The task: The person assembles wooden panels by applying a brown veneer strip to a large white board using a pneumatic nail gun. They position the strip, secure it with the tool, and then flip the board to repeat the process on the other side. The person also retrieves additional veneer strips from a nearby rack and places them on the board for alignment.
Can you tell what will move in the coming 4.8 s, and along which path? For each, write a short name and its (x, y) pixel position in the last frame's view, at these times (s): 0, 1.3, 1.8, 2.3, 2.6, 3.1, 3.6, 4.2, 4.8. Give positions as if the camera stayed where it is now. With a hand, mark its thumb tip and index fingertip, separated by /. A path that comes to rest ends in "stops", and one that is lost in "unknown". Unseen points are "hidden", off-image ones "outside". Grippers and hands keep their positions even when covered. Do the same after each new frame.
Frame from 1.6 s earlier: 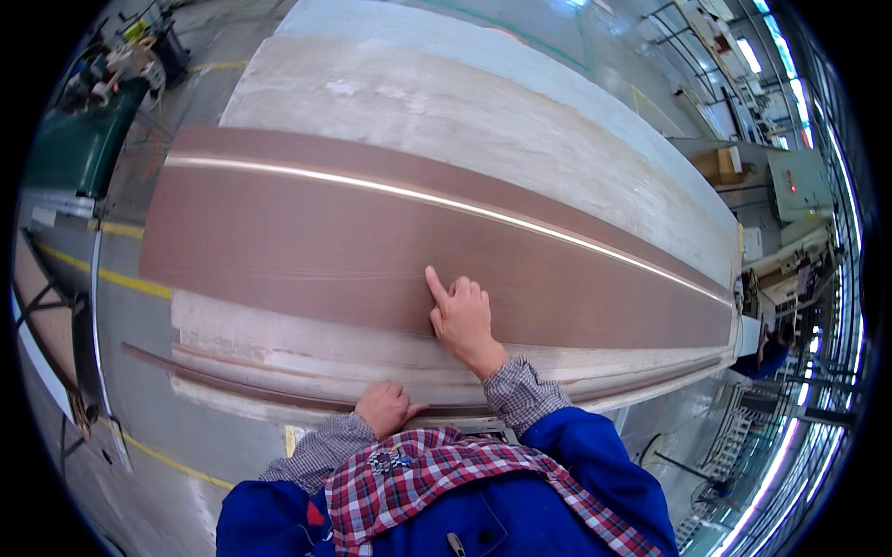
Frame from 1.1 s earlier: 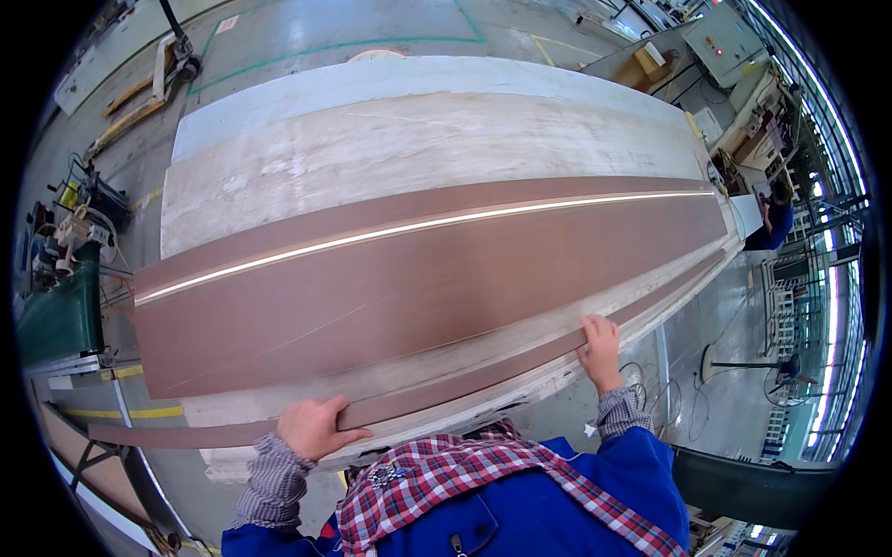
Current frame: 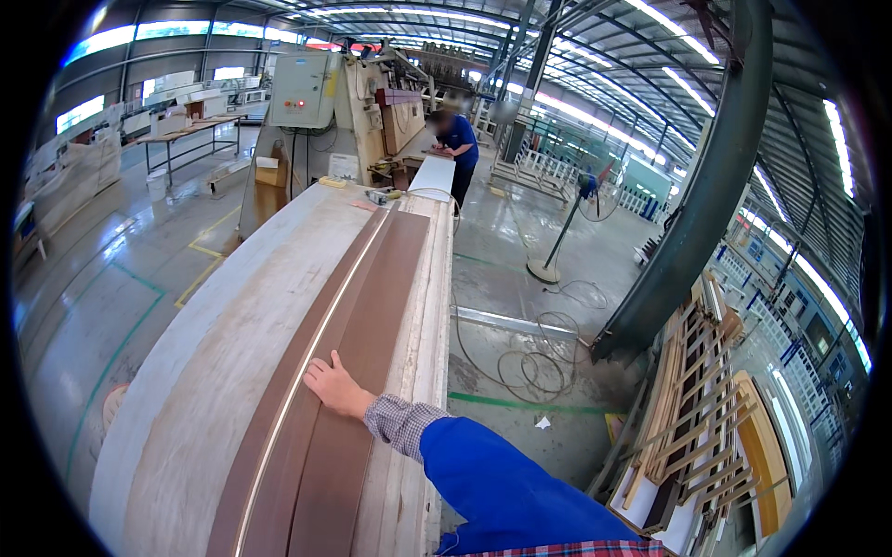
long narrow brown veneer strip: (284, 466) (243, 490) (261, 556) (266, 554) (266, 546) (266, 526) (227, 395) stops
left hand: outside outside outside outside outside outside outside (355, 344)/(326, 331) (375, 290)/(354, 293)
right hand: (321, 390)/(311, 380) (295, 411)/(279, 384) (324, 442)/(303, 422) (322, 439)/(303, 420) (325, 436)/(306, 418) (362, 545)/(340, 514) (495, 458)/(490, 440) (513, 402)/(511, 396) (536, 351)/(538, 354)

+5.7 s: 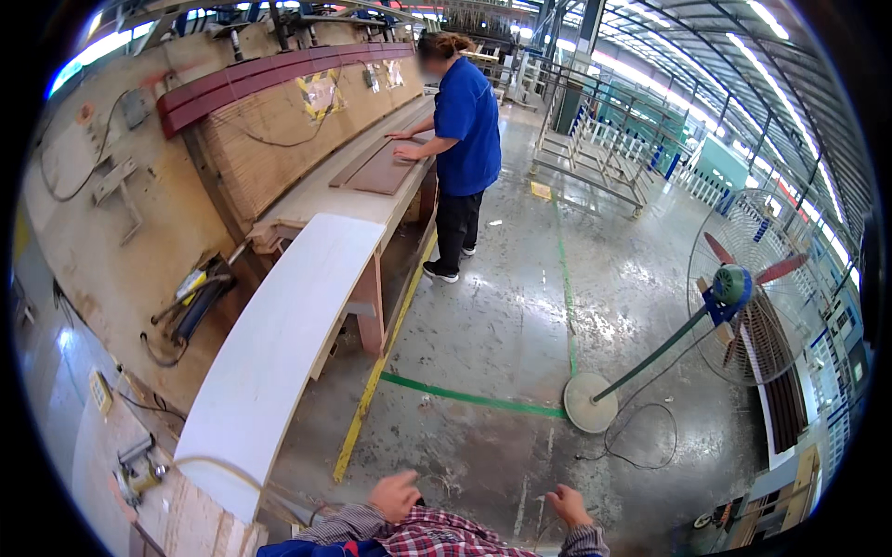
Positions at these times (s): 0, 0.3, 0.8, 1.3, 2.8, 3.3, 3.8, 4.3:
left hand: (418, 499)/(413, 492) (432, 444)/(424, 446) (423, 295)/(420, 298) (400, 195)/(389, 192) (394, 174)/(376, 173) (402, 168)/(383, 173) (402, 166)/(381, 171) (416, 188)/(408, 192)
right hand: (547, 498)/(554, 494) (542, 494)/(545, 496) (518, 288)/(524, 293) (458, 245)/(459, 249) (407, 172)/(402, 169) stops

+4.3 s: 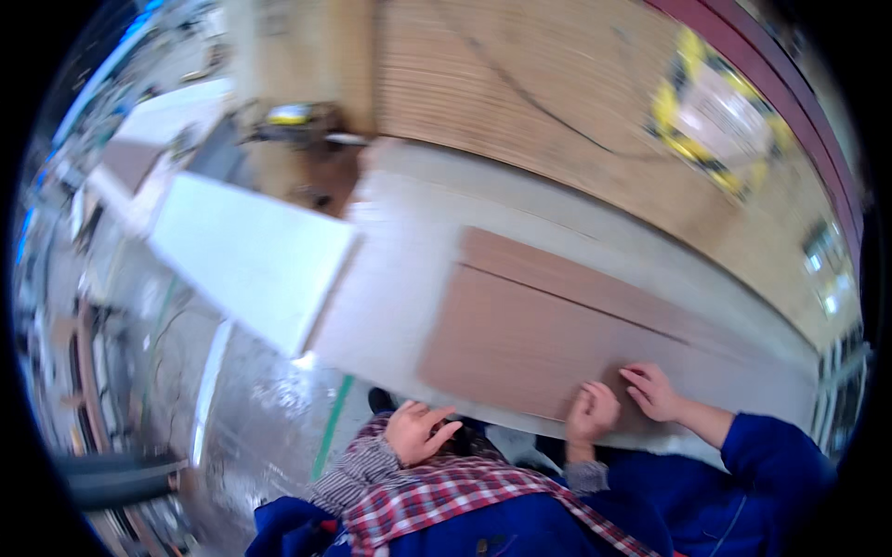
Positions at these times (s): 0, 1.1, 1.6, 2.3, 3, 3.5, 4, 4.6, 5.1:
pneumatic nail gun with yellow handle: (183, 142) (183, 142) (183, 142) (183, 142) (175, 146) (162, 151) (163, 148) (130, 176) (107, 176)
left hand: (455, 430)/(451, 412) (158, 376)/(168, 378) (114, 329)/(119, 332) (140, 181)/(143, 175) (169, 162)/(172, 153) (169, 161)/(172, 153) (164, 161)/(168, 149) (108, 214)/(109, 208) (100, 208)/(100, 205)
right hand: (586, 396)/(587, 390) (160, 266)/(161, 260) (141, 225)/(144, 216) (184, 165)/(188, 152) (166, 152)/(178, 145) (156, 155)/(160, 157) (158, 152)/(159, 155) (128, 178)/(127, 180) (104, 179)/(106, 178)

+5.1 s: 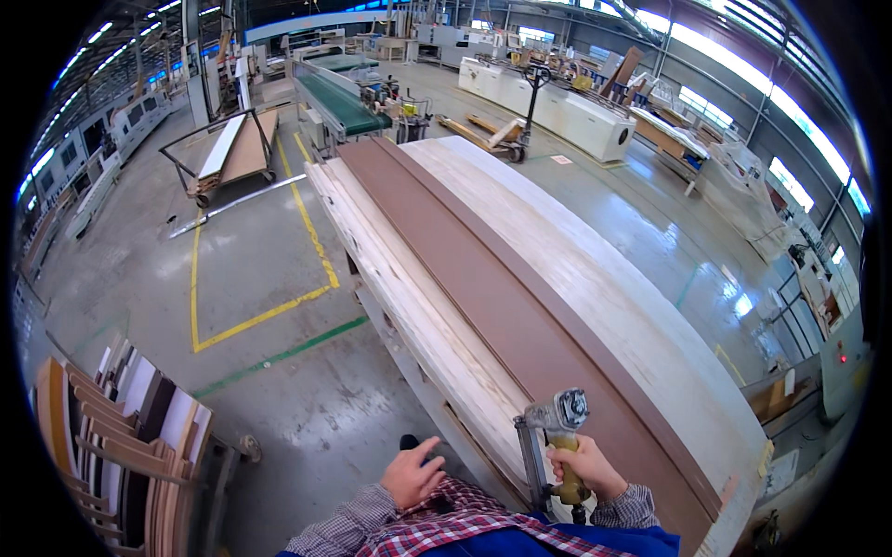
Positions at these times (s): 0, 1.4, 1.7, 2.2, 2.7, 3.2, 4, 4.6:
pneumatic nail gun with yellow handle: (555, 446) (378, 147) (382, 129) (383, 138) (380, 136) (347, 218) (298, 438) outside
left hand: (440, 477)/(438, 464) (323, 178)/(319, 172) (329, 182)/(323, 180) (327, 178)/(328, 176) (328, 182)/(329, 177) (331, 179)/(333, 171) (484, 338)/(505, 319) (577, 452)/(597, 423)
right hand: (547, 455)/(552, 456) (374, 149)/(377, 154) (376, 131)/(381, 135) (382, 143)/(383, 144) (379, 140)/(378, 142) (332, 224)/(353, 229) (291, 414)/(289, 448) outside

